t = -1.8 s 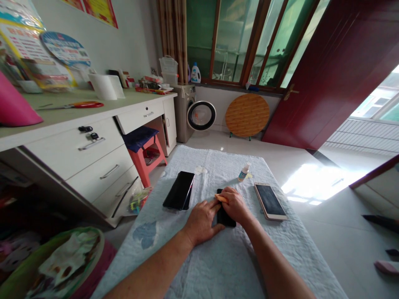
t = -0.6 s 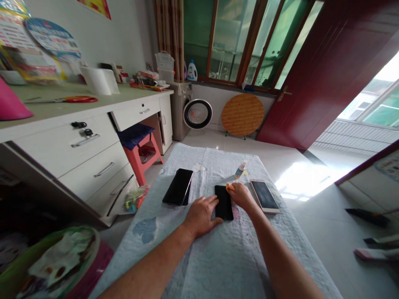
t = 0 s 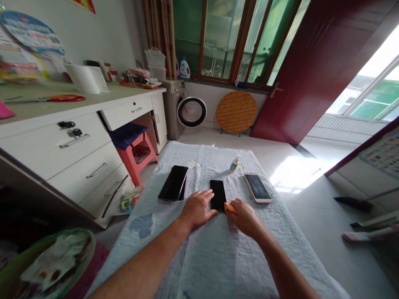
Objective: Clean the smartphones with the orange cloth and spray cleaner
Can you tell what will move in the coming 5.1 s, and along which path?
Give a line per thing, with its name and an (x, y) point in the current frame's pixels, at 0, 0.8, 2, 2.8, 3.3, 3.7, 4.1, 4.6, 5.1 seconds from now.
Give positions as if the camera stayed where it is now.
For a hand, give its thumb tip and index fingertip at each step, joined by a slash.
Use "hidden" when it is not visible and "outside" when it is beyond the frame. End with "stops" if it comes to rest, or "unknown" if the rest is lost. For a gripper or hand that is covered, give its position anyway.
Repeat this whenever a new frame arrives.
silver smartphone with black screen: (218, 196) (218, 194) (219, 196) (218, 193) (219, 193) (218, 193) (215, 187) (214, 188) (211, 190)
orange cloth: (229, 208) (213, 213) (218, 182) (223, 206) (230, 199) (231, 200) (227, 194) (219, 194) (227, 191)
left hand: (218, 212)/(215, 196) (210, 202)/(216, 196) (216, 210)/(215, 200) (215, 209)/(214, 196) (214, 209)/(215, 195) (216, 212)/(215, 196) (223, 209)/(215, 197) (213, 202)/(215, 198) (213, 204)/(212, 188)
right hand: (227, 206)/(230, 215) (215, 212)/(213, 214) (219, 182)/(217, 185) (225, 206)/(219, 207) (226, 198)/(225, 193) (227, 195)/(227, 189) (224, 190)/(224, 186) (216, 195)/(214, 194) (222, 188)/(224, 187)

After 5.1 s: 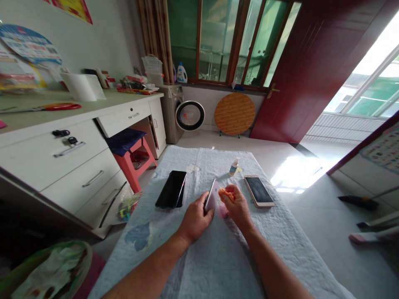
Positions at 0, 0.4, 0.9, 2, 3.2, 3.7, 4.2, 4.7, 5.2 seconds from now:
silver smartphone with black screen: (210, 195) (212, 200) stops
orange cloth: (226, 195) (223, 198) (219, 201) (214, 187) (207, 187) (219, 186) (224, 200) (225, 216) (218, 191)
left hand: (212, 210)/(211, 193) (213, 220)/(209, 195) (216, 221)/(211, 204) stops
right hand: (222, 193)/(223, 192) (220, 195)/(220, 191) (219, 203)/(214, 200) (215, 186)/(212, 188) (208, 185)/(205, 187) (220, 185)/(218, 186) (223, 200)/(220, 201) (225, 215)/(222, 218) (219, 189)/(216, 191)

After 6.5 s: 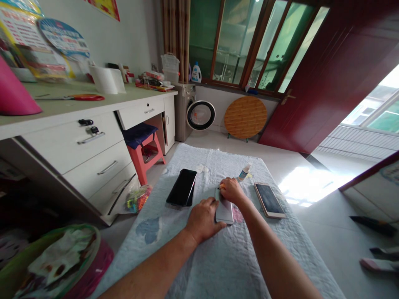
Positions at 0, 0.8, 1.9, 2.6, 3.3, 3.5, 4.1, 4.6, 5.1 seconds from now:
silver smartphone with black screen: (224, 207) (223, 205) (222, 204) (223, 208) (223, 207) (223, 208) (223, 199) (223, 205) (223, 203)
orange cloth: (221, 187) (234, 204) (227, 204) (216, 192) (216, 186) (215, 191) (224, 201) (232, 211) (223, 221)
left hand: (227, 225)/(219, 206) (225, 225)/(220, 206) (224, 224)/(221, 206) (224, 225)/(221, 211) (224, 224)/(220, 212) (224, 224)/(220, 211) (216, 219)/(216, 191) (217, 224)/(222, 200) (216, 212)/(223, 208)
right hand: (223, 189)/(221, 188) (234, 205)/(231, 207) (227, 203)/(223, 206) (215, 190)/(214, 194) (215, 185)/(215, 189) (214, 189)/(214, 194) (214, 217)/(213, 221) (232, 210)/(228, 214) (225, 221)/(221, 226)

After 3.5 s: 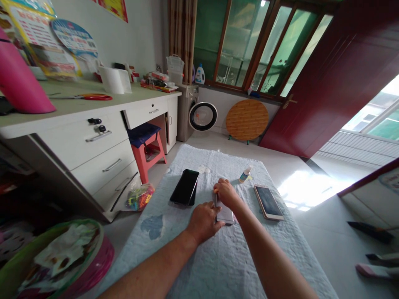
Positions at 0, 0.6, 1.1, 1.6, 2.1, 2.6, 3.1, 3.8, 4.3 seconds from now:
silver smartphone with black screen: (224, 208) (224, 200) (224, 206) stops
orange cloth: (216, 192) (224, 202) (232, 212) (224, 221) (219, 223) (231, 224) (223, 224) (243, 214) (227, 218)
left hand: (224, 224)/(221, 212) (217, 219)/(217, 192) (218, 224)/(223, 201) (217, 212)/(224, 208) (222, 215)/(225, 210) (217, 213)/(224, 209) (220, 213)/(224, 209) (217, 213)/(224, 209) (217, 213)/(222, 206)
right hand: (215, 190)/(215, 195) (215, 217)/(214, 221) (233, 211)/(228, 215) (226, 222)/(221, 226) (218, 223)/(215, 224) (234, 225)/(229, 229) (225, 224)/(221, 227) (240, 214)/(238, 216) (228, 218)/(222, 220)

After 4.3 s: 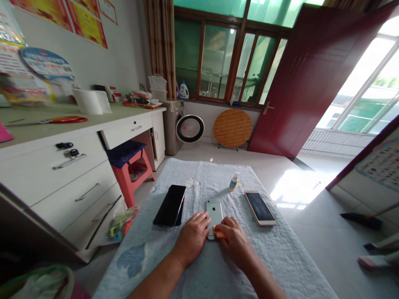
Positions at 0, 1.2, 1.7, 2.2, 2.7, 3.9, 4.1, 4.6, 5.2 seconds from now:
orange cloth: (219, 233) (220, 228) (209, 205) (213, 204) (219, 204) (234, 211) stops
left hand: (208, 228)/(213, 220) (215, 235)/(211, 211) (217, 240)/(214, 217) (217, 241)/(214, 218) stops
right hand: (220, 232)/(214, 236) (221, 229)/(215, 234) (210, 204)/(208, 209) (214, 205)/(212, 209) (221, 206)/(216, 207) (234, 211)/(229, 205) (232, 211)/(228, 206) (233, 211)/(230, 206) (233, 211)/(233, 202)

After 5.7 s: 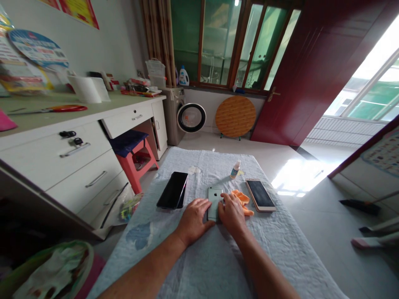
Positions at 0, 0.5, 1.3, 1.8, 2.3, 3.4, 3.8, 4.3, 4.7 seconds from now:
silver smartphone with black screen: (214, 204) (214, 193) (214, 194) (214, 199) (216, 200) (259, 192) stops
left hand: (217, 223)/(214, 204) (215, 219)/(217, 204) (214, 215)/(218, 202) (202, 207)/(210, 198) (201, 206)/(206, 194) (204, 210)/(208, 196) (205, 211)/(210, 199) (205, 212)/(210, 200) unknown
right hand: (222, 203)/(220, 196) (219, 198)/(219, 189) (214, 200)/(212, 192) (211, 207)/(217, 194) (216, 209)/(221, 191) (257, 195)/(264, 184) (256, 196)/(265, 185) stops

